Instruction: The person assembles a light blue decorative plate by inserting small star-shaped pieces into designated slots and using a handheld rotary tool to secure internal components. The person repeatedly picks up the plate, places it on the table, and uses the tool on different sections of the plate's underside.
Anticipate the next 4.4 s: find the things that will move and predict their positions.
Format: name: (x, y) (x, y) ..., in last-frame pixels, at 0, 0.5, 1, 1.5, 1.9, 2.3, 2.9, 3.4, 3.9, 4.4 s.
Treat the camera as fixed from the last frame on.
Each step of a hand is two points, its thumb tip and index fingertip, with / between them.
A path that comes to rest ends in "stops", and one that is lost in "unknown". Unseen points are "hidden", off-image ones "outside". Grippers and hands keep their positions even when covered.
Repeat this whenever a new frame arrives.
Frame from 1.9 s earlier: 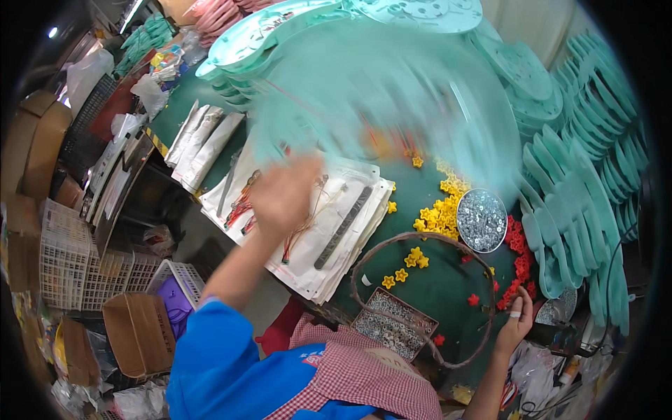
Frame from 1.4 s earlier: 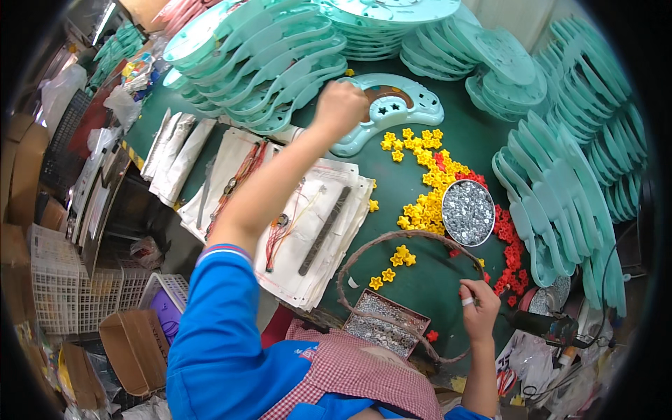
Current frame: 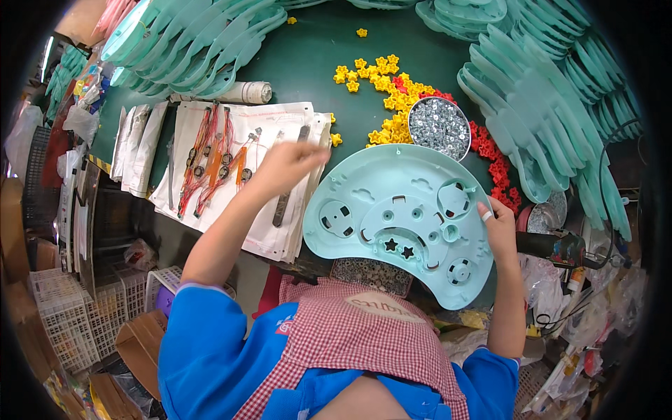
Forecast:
wire harness with orange circuit board and speaker: (243, 168) (243, 168) (243, 168) (243, 168) (243, 168) (243, 168) (243, 168) (243, 168) (243, 168) (249, 186)
yellow plastic star: hidden (405, 133) (387, 249) (390, 244) stops
red plastic star: hidden (492, 159) (427, 223) (402, 250) stops
left hand: (324, 156)/(326, 153) (402, 146)/(406, 131) (381, 247)/(387, 244) (375, 256)/(382, 249) (375, 281)/(381, 276) (384, 268)/(391, 268) (388, 237)/(388, 235) (392, 232)/(392, 229) (329, 256)/(331, 251) (232, 172)/(232, 159)
right hand: (477, 206)/(475, 195) (485, 166)/(486, 157) (435, 226)/(428, 216) (420, 250)/(405, 246) (415, 256)/(410, 249) (392, 289)/(392, 283) (418, 244)/(424, 239) (413, 247)/(416, 241) (419, 248)/(420, 242) (533, 261)/(546, 249)

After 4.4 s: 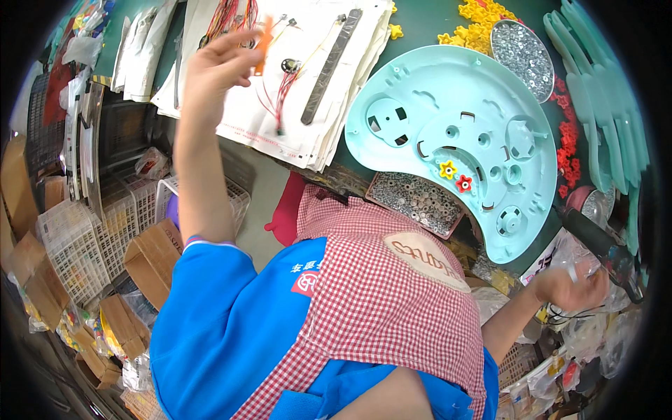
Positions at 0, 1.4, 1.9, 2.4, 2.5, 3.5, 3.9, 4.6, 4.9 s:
black electric screwdriver: (601, 248) (537, 280) (569, 259) (573, 256) (573, 262) (556, 264) (564, 238) (569, 229) (556, 219)
wire harness with orange circuit board and speaker: (277, 65) (399, 131) (401, 127) (420, 85) (420, 88) (419, 119) (439, 137) stops
left hand: (255, 51)/(257, 37) (431, 207)/(437, 202) (459, 167)/(467, 161) (478, 110)/(498, 92) (485, 114)/(505, 107) (461, 183)/(467, 179) (446, 175)/(444, 168) stops
right hand: (585, 256)/(599, 250) (533, 345)/(580, 229) (563, 323)/(604, 213) (568, 320)/(607, 218) (570, 324)/(610, 224) (521, 304)/(567, 196) (557, 297)/(584, 177) (570, 296)/(590, 166) (534, 238)/(541, 140)

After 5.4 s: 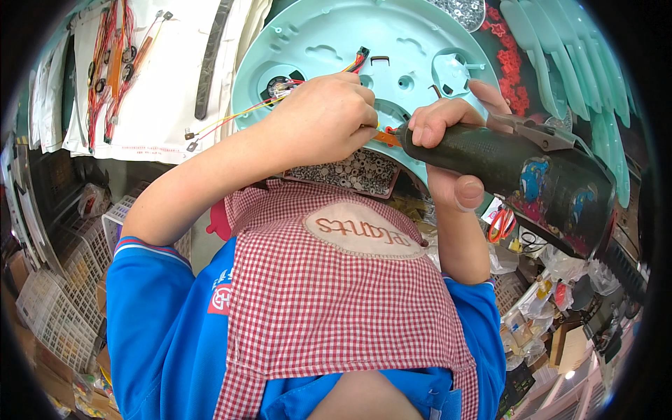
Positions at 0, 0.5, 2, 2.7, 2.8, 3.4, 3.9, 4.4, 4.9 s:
black electric screwdriver: (510, 170) (538, 183) (478, 226) (520, 237) (527, 224) (491, 163) (581, 83) (582, 70) (573, 206)
wire harness with orange circuit board and speaker: (346, 92) (341, 86) (324, 86) (324, 86) (324, 86) (329, 85) (338, 86) (425, 127) (423, 143)
left hand: (363, 133)/(365, 125) (382, 130)/(381, 118) (359, 152)/(362, 142) (363, 168)/(369, 156) (361, 164)/(366, 147) (348, 140)/(355, 113) (270, 105)/(275, 84) (407, 114)/(428, 104) (436, 116)/(447, 113)
right hand: (469, 196)/(464, 71) (552, 270)/(565, 98) (459, 272)/(472, 138) (530, 326)/(573, 171) (532, 317)/(570, 144) (487, 246)/(479, 48) unknown

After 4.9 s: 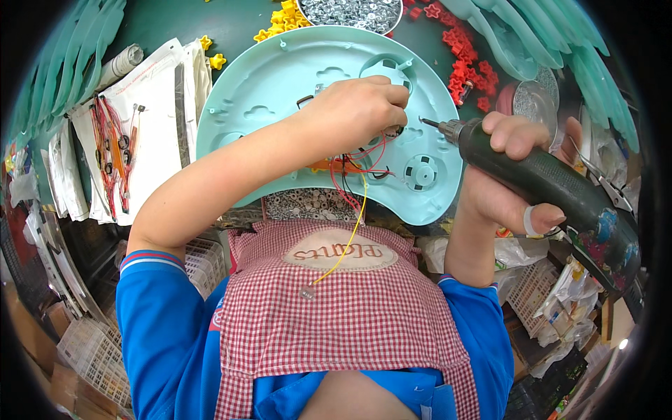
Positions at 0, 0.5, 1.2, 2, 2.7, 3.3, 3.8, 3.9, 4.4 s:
black electric screwdriver: (546, 184) (543, 187) (535, 184) (546, 161) (540, 172) (537, 167) (524, 192) stops
wire harness with orange circuit board and speaker: (355, 168) (355, 170) (356, 172) (338, 169) stops
left hand: (388, 129)/(398, 122) (387, 135)/(387, 124) (380, 130)/(382, 121) (358, 10)/(350, 7) (351, 2)/outside outside (372, 140)/(385, 122) (371, 140)/(383, 122) (367, 137)/(378, 124)
right hand: (556, 256)/(573, 118) (554, 276)/(573, 113) (532, 269)/(543, 99) (564, 241)/(561, 85) (559, 248)/(558, 89) (557, 249)/(554, 80) (540, 297)/(567, 96) (538, 297)/(563, 92) (545, 292)/(566, 108)

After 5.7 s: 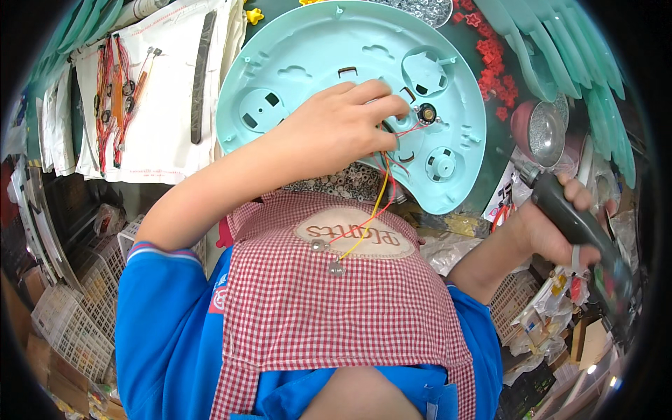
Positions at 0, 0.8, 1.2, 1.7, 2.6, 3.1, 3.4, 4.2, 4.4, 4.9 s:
black electric screwdriver: (575, 226) (563, 155) stops
wire harness with orange circuit board and speaker: (388, 157) (304, 105) (361, 118) (356, 115) (340, 130) (336, 128) (344, 128) (352, 129) (349, 130) (368, 136)
left hand: (371, 136)/(387, 131) (350, 195)/(355, 161) (389, 91)/(381, 99) (351, 96)/(351, 71) (343, 151)/(324, 88) (343, 152)/(325, 91) (349, 156)/(336, 91) unknown
right hand: (589, 267)/(603, 192) (336, 112)/(333, 100) (390, 79)/(389, 53) (378, 91)/(360, 78) (363, 105)/(358, 95) (362, 97)/(347, 89) (392, 93)/(379, 84) (393, 96)/(379, 84) (392, 97)/(373, 86) (432, 132)/(422, 114)

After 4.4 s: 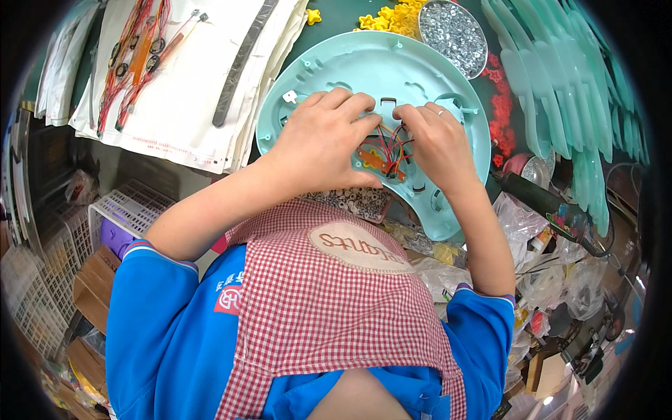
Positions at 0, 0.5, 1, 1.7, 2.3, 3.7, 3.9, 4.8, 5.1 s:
light blue plastic plate: hidden hidden hidden hidden hidden (577, 31) (444, 40) (391, 119) (391, 119)
yellow plastic star: hidden hidden hidden hidden hidden outside outside (369, 166) (369, 161)
left hand: (367, 177)/(378, 119) (379, 181)/(395, 123) (368, 176)/(368, 122) (368, 184)/(371, 126) (300, 171)/(306, 152) outside outside (363, 157)/(367, 157) (360, 158)/(370, 154)
right hand: (416, 129)/(404, 116) (443, 168)/(439, 150) (432, 157)/(427, 146) (427, 163)/(424, 155) (475, 145)/(484, 135) unknown

